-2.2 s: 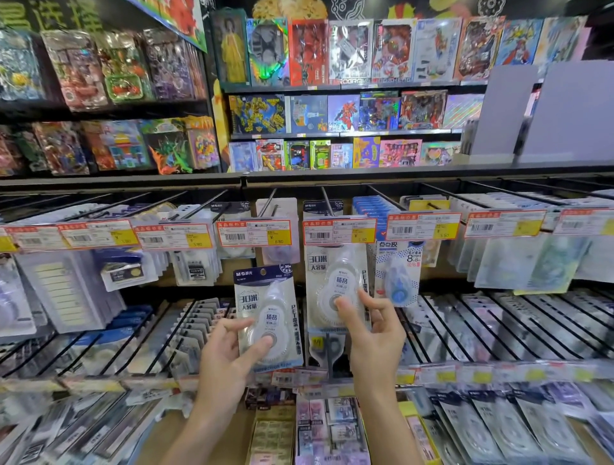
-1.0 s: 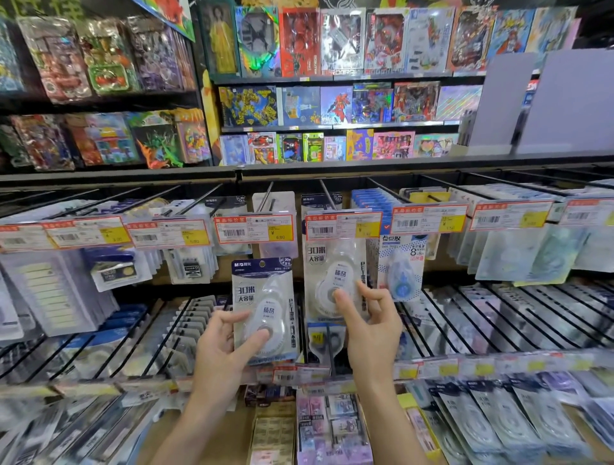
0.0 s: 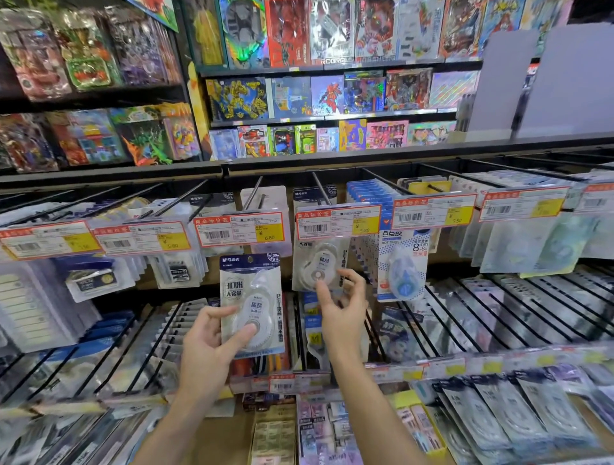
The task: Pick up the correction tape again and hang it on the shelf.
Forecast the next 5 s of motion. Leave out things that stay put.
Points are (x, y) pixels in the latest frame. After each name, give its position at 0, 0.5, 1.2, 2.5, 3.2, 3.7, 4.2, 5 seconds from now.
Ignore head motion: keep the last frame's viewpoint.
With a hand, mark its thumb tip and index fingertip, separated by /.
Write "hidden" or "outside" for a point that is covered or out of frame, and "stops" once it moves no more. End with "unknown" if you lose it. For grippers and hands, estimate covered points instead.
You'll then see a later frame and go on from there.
correction tape pack with navy header: (319, 254) (321, 241) (315, 237) hidden hidden hidden hidden hidden
correction tape pack with navy header: (251, 305) (255, 291) (240, 303) (329, 302) (326, 274) (334, 271) (333, 265) (339, 281)
left hand: (255, 328)/(241, 315) (257, 311)/(242, 299) (242, 327)/(229, 311) (331, 326)/(313, 304) (327, 297)/(309, 276) (333, 288)/(318, 274) (331, 280)/(318, 265) (336, 293)/(326, 278)
right hand: (320, 280)/(334, 271) (323, 256)/(335, 250) (323, 257)/(332, 245) (375, 370)/(380, 356) (378, 373)/(378, 344) (373, 368)/(378, 342) (374, 366)/(375, 346) (378, 366)/(378, 359)

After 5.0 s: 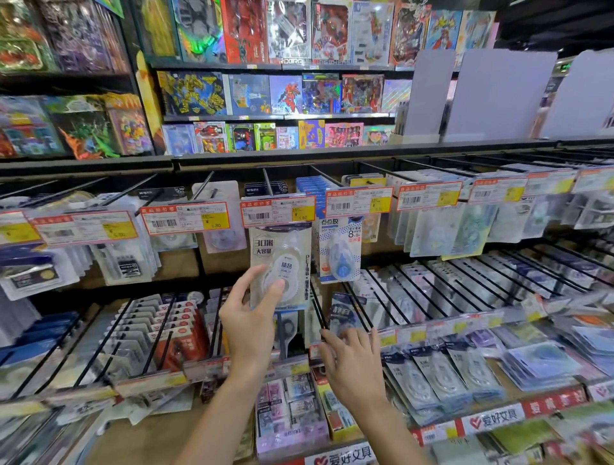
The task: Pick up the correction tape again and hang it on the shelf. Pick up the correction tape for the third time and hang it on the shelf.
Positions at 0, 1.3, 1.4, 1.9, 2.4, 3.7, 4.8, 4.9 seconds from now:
correction tape pack with navy header: (281, 265) (278, 265) (275, 267) (275, 253) (272, 239) (270, 224) (270, 224) hidden
left hand: (281, 276)/(271, 262) (274, 281)/(256, 265) (273, 284)/(255, 269) (271, 274)/(252, 268) (272, 255)/(254, 247) (270, 284)/(265, 260) outside outside
right hand: (323, 343)/(325, 338) (323, 343)/(325, 339) (323, 344)/(324, 339) (323, 344)/(324, 338) (322, 344)/(326, 338) (322, 339)/(326, 328) outside outside

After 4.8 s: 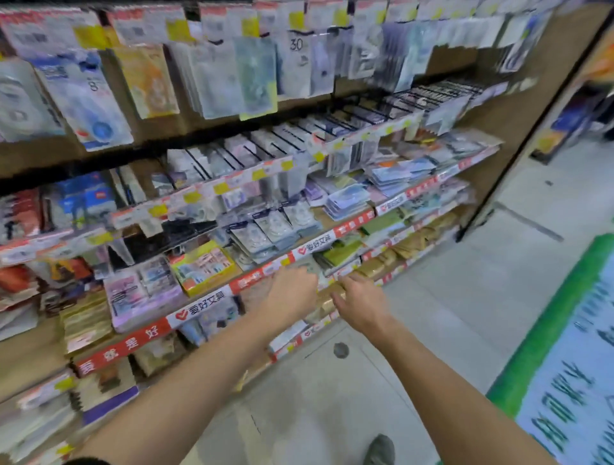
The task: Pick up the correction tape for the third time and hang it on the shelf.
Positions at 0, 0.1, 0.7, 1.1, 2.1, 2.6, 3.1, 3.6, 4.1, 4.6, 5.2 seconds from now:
correction tape pack with navy header: hidden hidden hidden hidden (485, 132) (472, 138) (472, 139) (496, 133) (507, 134) (499, 135) (522, 156)
correction tape pack with navy header: hidden hidden hidden hidden hidden hidden hidden (468, 145) (466, 147) (478, 150) (524, 167)
left hand: (311, 287)/(307, 285) (345, 273)/(340, 270) (484, 218)/(477, 213) (516, 191)/(512, 194) (495, 146)/(490, 147) (481, 151)/(470, 147) (484, 158)/(469, 157) (475, 139)/(456, 147) (476, 145)/(458, 149) (485, 152)/(473, 150) (529, 171)/(519, 164)
right hand: (332, 291)/(338, 282) (366, 280)/(370, 275) (504, 225)/(503, 226) (534, 206)/(532, 207) (499, 151)/(496, 153) (473, 142)/(464, 140) (473, 143)/(462, 141) (493, 141)/(487, 139) (503, 141)/(496, 140) (497, 142)/(489, 141) (524, 162)/(507, 157)

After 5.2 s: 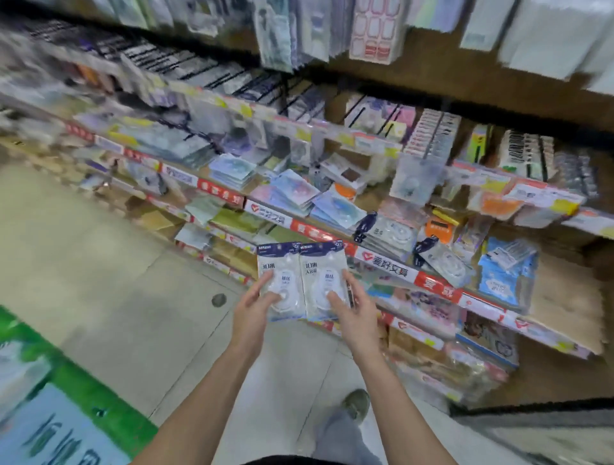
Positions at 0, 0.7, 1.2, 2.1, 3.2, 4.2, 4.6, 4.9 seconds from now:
correction tape pack with navy header: (325, 280) (48, 211) outside outside outside outside outside outside
correction tape pack with navy header: (281, 281) outside outside outside outside outside outside outside
left hand: (285, 296)/(279, 269) (8, 247)/outside outside outside outside outside outside outside
right hand: (329, 294)/(342, 272) (59, 227)/(73, 201) outside outside outside outside outside outside

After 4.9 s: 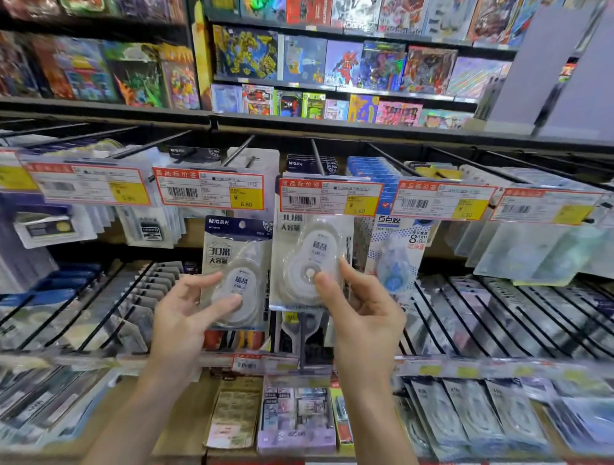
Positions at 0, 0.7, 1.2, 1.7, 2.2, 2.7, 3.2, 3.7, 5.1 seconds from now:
correction tape pack with navy header: (311, 247) (331, 238) (323, 215) (318, 231) (307, 220) (300, 234) (295, 220) (296, 204) (287, 196)
correction tape pack with navy header: (236, 273) (241, 272) (240, 260) (235, 258) (234, 256) (220, 263) (216, 266) (226, 268) (302, 268)
left hand: (241, 303)/(223, 279) (246, 312)/(228, 278) (244, 296)/(230, 264) (236, 289)/(222, 263) (232, 283)/(218, 264) (224, 292)/(206, 268) (216, 303)/(206, 275) (222, 300)/(211, 275) (303, 297)/(287, 276)
right hand: (322, 277)/(333, 262) (332, 300)/(348, 280) (328, 278)/(341, 270) (330, 296)/(341, 281) (326, 283)/(337, 264) (319, 285)/(330, 270) (309, 256)/(325, 245) (313, 231)/(328, 222) (323, 334)/(346, 327)

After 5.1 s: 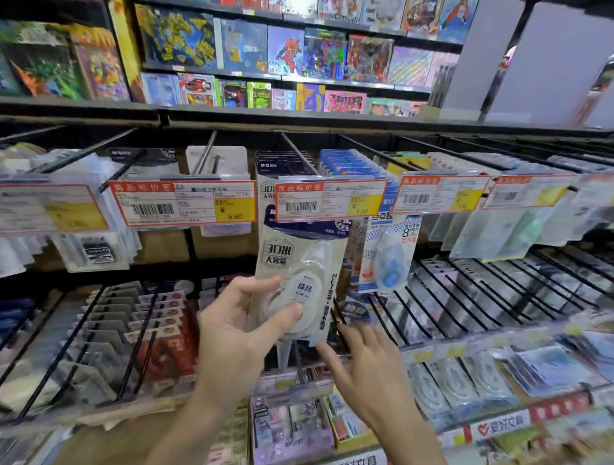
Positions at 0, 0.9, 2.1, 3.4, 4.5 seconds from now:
correction tape pack with navy header: (299, 278) (304, 252) (317, 275) (293, 231) (286, 215)
left hand: (305, 309)/(284, 289) (310, 281)/(291, 252) (322, 301)/(305, 272) (291, 258)/(271, 238) (294, 270)/(274, 225)
right hand: (320, 341)/(338, 326) (311, 351)/(329, 342) (313, 350)/(329, 343) (316, 347)/(331, 353) (334, 354)/(343, 330)

